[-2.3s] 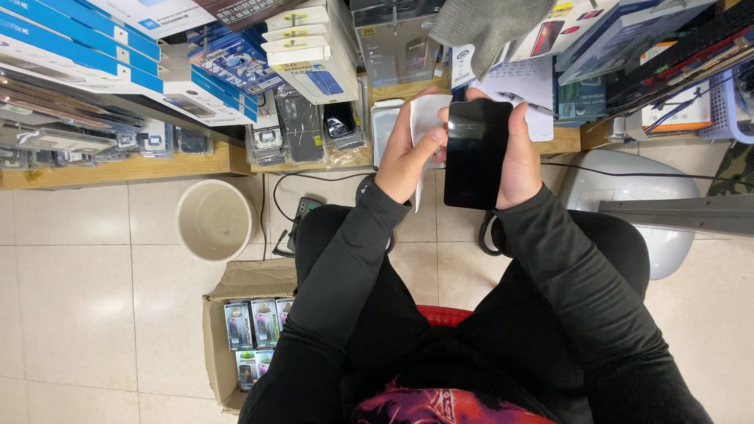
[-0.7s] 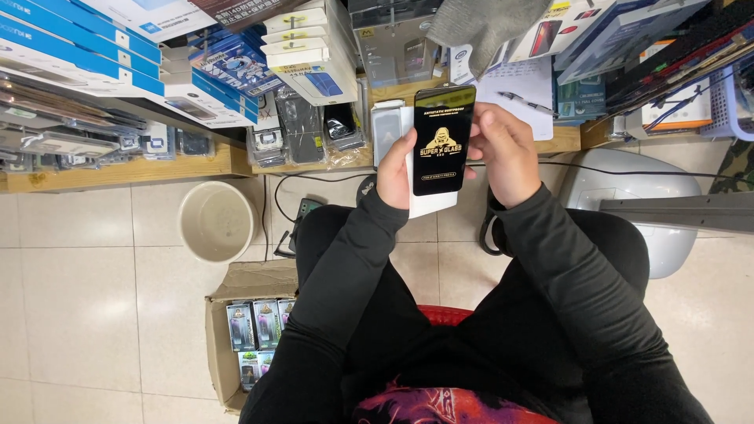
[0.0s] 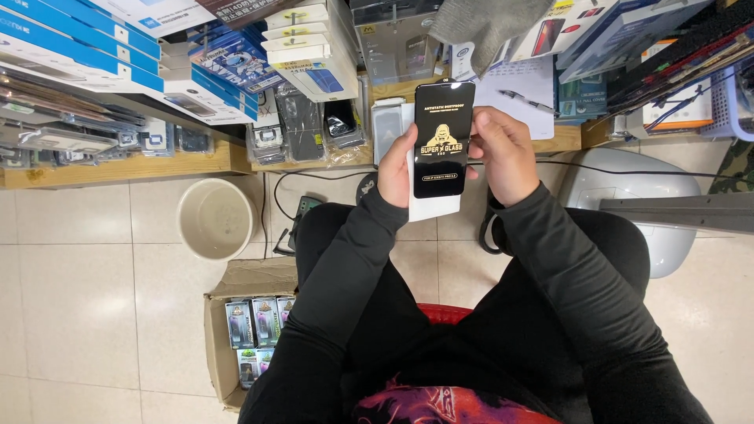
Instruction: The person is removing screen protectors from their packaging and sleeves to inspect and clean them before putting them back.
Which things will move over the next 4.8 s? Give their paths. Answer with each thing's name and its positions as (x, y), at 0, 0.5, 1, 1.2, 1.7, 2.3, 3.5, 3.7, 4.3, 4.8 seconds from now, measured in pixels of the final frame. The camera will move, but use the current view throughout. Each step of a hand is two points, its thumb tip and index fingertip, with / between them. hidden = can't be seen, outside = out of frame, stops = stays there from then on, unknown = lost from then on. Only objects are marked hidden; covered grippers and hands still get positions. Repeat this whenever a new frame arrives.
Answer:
black Super Glass screen protector: (442, 140) (442, 141) (461, 134) (469, 134) (532, 99) (499, 109) (421, 140) (408, 151) (469, 153) (470, 164)
white translucent sleeve: (431, 171) (429, 168) (449, 145) (457, 138) (446, 133) (461, 134) (420, 135) (407, 146) (470, 150) (470, 162)
left hand: (420, 126)/(459, 120) (424, 122)/(457, 123) (462, 144)/(476, 107) (455, 138)/(474, 113) (446, 133)/(449, 127) (458, 139)/(463, 127) (406, 103)/(405, 104) (357, 85)/(369, 81) (452, 132)/(447, 147) (479, 159)/(449, 159)
right hand: (479, 114)/(462, 132) (477, 113)/(464, 135) (463, 126)/(481, 81) (497, 106)/(506, 76) (612, 69)/(580, 57) (524, 90)/(553, 64) (419, 185)/(420, 196) (416, 197)/(409, 205) (482, 115)/(475, 139) (486, 105)/(493, 139)

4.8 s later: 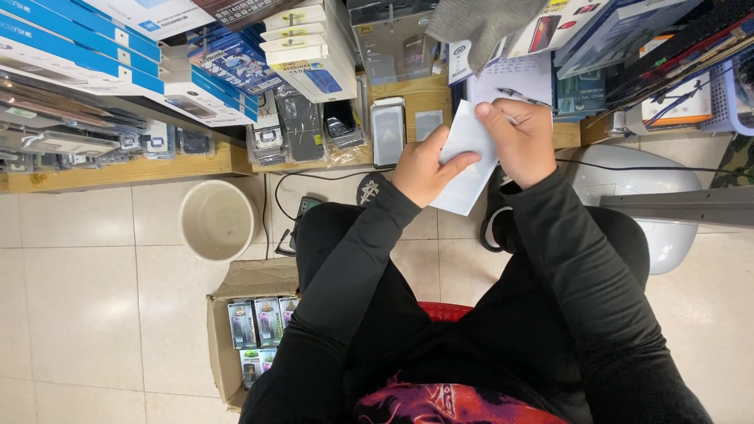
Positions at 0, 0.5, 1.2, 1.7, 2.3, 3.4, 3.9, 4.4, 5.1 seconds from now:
black Super Glass screen protector: (468, 161) (438, 137) (430, 123) (391, 127) hidden hidden hidden hidden hidden
white translucent sleeve: (468, 159) (438, 132) (430, 118) (391, 123) (388, 131) stops
black Super Glass screen protector: hidden hidden hidden (428, 139) (428, 139) (431, 139) (438, 151) (461, 106) (418, 155)
white translucent sleeve: (429, 126) (429, 126) (429, 126) (429, 126) (429, 126) (430, 125) (439, 141) (473, 138) (389, 172)
left hand: (477, 156)/(447, 156) (437, 112)/(431, 125) (426, 111)/(422, 105) (375, 122)/(379, 117) (379, 138)/(380, 134) (427, 150)/(423, 176) (436, 176)/(436, 177) (446, 145)/(445, 148) (383, 122)/(456, 145)
right hand: (483, 102)/(491, 136) (447, 129)/(449, 149) (433, 145)/(433, 165) (460, 141)/(462, 152) (437, 172)/(436, 160) (423, 209)/(420, 192) (439, 161)/(440, 151) (468, 131)/(458, 137) (416, 176)/(423, 199)

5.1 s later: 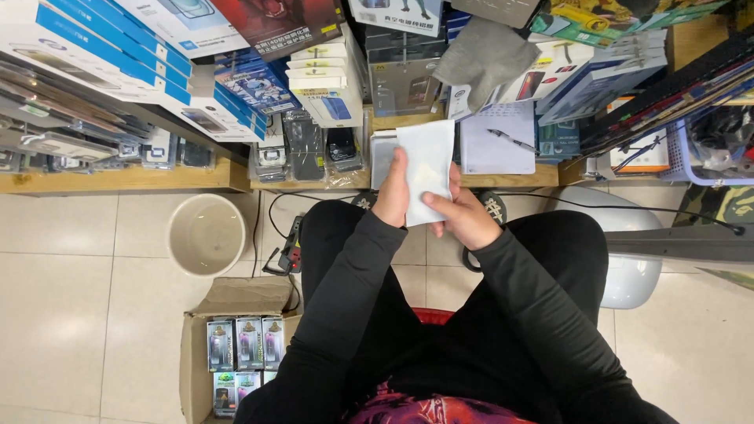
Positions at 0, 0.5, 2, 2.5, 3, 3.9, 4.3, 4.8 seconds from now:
black Super Glass screen protector: (425, 174) (423, 155) (513, 156) (457, 211) (431, 194) (385, 170) (414, 187) (430, 201)
white translucent sleeve: (425, 172) (425, 168) (474, 249) (450, 226) (426, 203) (376, 182) (407, 197) (422, 206)
left hand: (400, 141)/(462, 167) (401, 143)/(452, 154) (459, 194)/(519, 240) (440, 178)/(480, 177) (409, 155)/(449, 163) (355, 140)/(394, 121) (391, 149)/(432, 139) (413, 162)/(444, 163)
right hand: (423, 193)/(427, 215) (428, 206)/(424, 204) (575, 124)/(541, 104) (491, 166)/(465, 152) (452, 184)/(453, 136) (392, 261)/(372, 225) (420, 229)/(401, 190) (451, 198)/(453, 143)

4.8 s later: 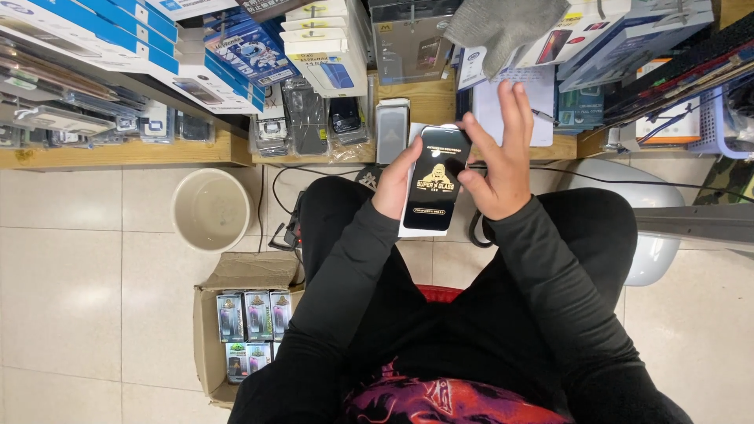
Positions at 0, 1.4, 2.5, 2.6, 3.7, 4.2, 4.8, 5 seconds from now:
black Super Glass screen protector: (436, 179) (440, 184) (434, 170) (432, 169) (364, 132) (376, 135) stops
white translucent sleeve: (428, 185) (430, 188) (427, 180) (426, 179) (373, 150) (385, 153) stops
left hand: (418, 137)/(452, 138) (433, 139)/(468, 142) (409, 130)/(446, 118) (407, 129)/(438, 117) (319, 110)/(348, 86) (331, 114)/(352, 88) (323, 114)/(343, 89) (328, 113)/(346, 89)
right hand: (459, 177)/(462, 115) (456, 184)/(454, 124) (464, 164)/(465, 108) (460, 163)/(460, 107) (433, 202)/(405, 177) (418, 213)/(400, 172) (426, 203)/(415, 157) (419, 215)/(404, 169)

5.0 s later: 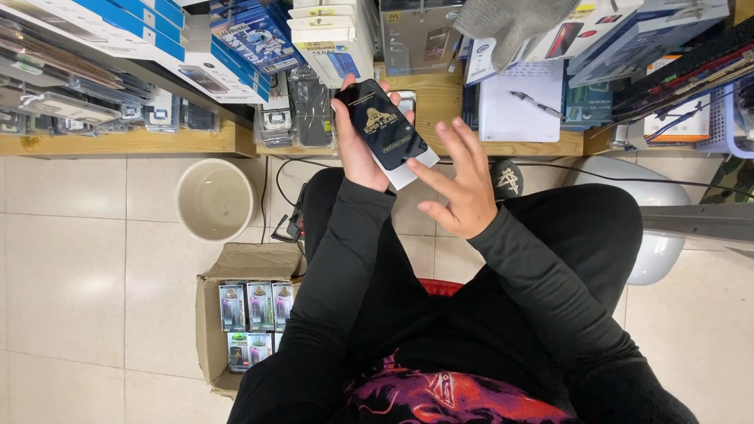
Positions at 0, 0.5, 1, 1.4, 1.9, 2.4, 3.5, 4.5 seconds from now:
black Super Glass screen protector: (381, 124) (397, 130) (451, 166) (455, 149) (460, 150) (487, 154) stops
white translucent sleeve: (389, 143) (390, 147) (433, 166) (440, 152) (444, 144) (424, 156) stops
left hand: (335, 102)/(353, 78) (361, 99)/(377, 72) (447, 135)/(457, 98) (471, 162)/(456, 101) (481, 163)/(456, 96) (430, 141)/(445, 95) (428, 136)/(445, 103) (427, 134)/(446, 104)
right hand: (425, 206)/(410, 160) (419, 223)/(400, 183) (464, 177)/(442, 136) (491, 138)/(485, 97) (472, 136)/(473, 100) (537, 114)/(472, 96) (538, 106)/(459, 119) (535, 109)/(465, 118)

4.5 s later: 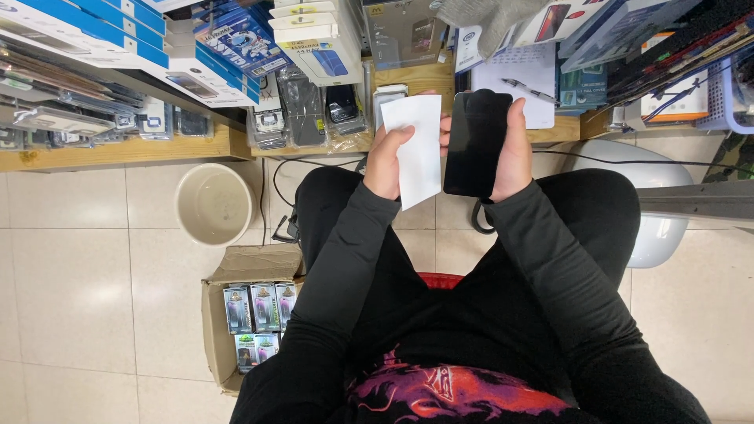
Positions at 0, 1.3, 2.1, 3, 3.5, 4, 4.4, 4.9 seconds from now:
black Super Glass screen protector: (476, 144) (445, 132) (435, 143) (455, 133) (536, 99) (504, 105) (470, 87) (452, 129)
white translucent sleeve: (415, 148) (426, 161) (424, 172) (434, 166) (448, 134) (445, 136) (460, 119) (452, 125)
left hand: (414, 127)/(432, 96) (434, 130)/(445, 102) (409, 127)/(453, 118) (444, 135)/(451, 91) (445, 130)/(434, 149) (455, 134)/(458, 121) (466, 85)/(448, 110) (457, 90)/(453, 87)
right hand: (520, 97)/(450, 110) (488, 108)/(480, 81) (487, 105)/(459, 110) (483, 113)/(480, 85) (606, 74)/(586, 57) (559, 79)/(561, 59) (491, 50)/(481, 34) (463, 102)/(460, 77)

